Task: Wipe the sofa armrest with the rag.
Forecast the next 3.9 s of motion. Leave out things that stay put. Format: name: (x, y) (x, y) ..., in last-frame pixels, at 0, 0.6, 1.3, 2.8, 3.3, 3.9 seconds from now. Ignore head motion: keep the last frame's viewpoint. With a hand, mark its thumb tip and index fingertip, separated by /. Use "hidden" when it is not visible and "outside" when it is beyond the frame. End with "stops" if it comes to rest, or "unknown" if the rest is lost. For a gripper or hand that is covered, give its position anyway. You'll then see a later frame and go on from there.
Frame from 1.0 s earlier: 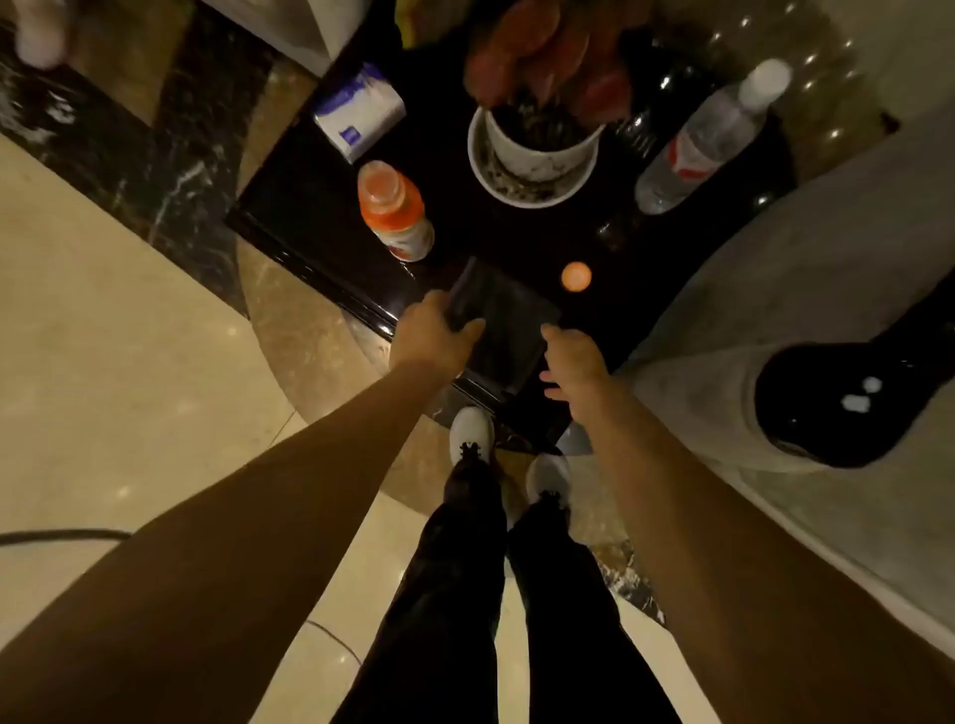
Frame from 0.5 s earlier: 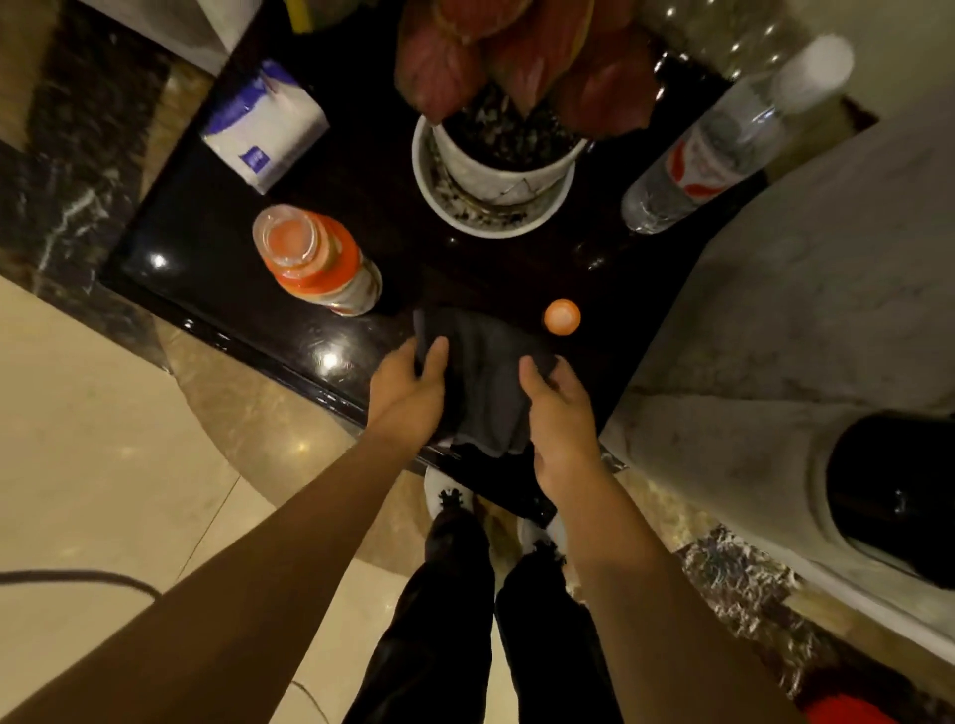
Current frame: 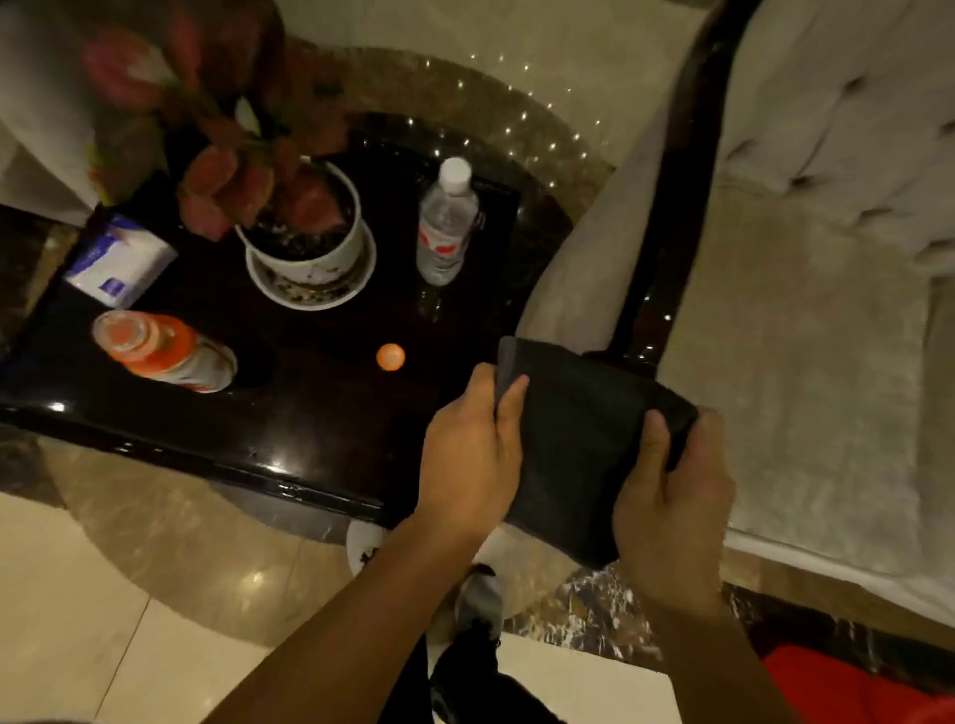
dark gray rag: (582, 445) (608, 394) (617, 343) outside outside outside
left hand: (521, 383)/(514, 394) (622, 451)/(592, 372) (650, 393)/(616, 309) outside outside outside
right hand: (656, 413)/(651, 422) (619, 405)/(680, 363) (635, 337)/(697, 288) outside outside outside

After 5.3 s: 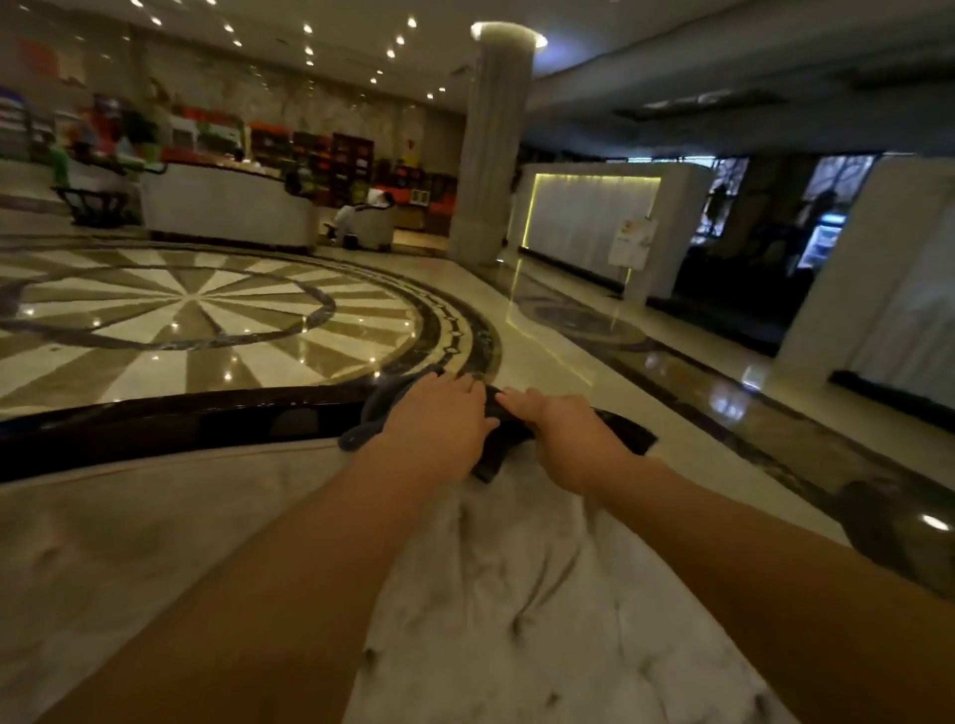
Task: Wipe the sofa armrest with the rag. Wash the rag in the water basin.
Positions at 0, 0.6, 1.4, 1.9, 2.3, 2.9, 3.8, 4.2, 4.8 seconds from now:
dark gray rag: (485, 422) (622, 451) (674, 519) (789, 591) outside outside outside hidden hidden
left hand: (499, 410)/(483, 385) (644, 442)/(617, 413) (691, 513)/(662, 504) (807, 583)/(774, 548) outside outside outside unknown
right hand: (536, 431)/(498, 388) (653, 457)/(630, 419) (696, 521)/(674, 499) (857, 640)/(815, 604) outside outside outside unknown

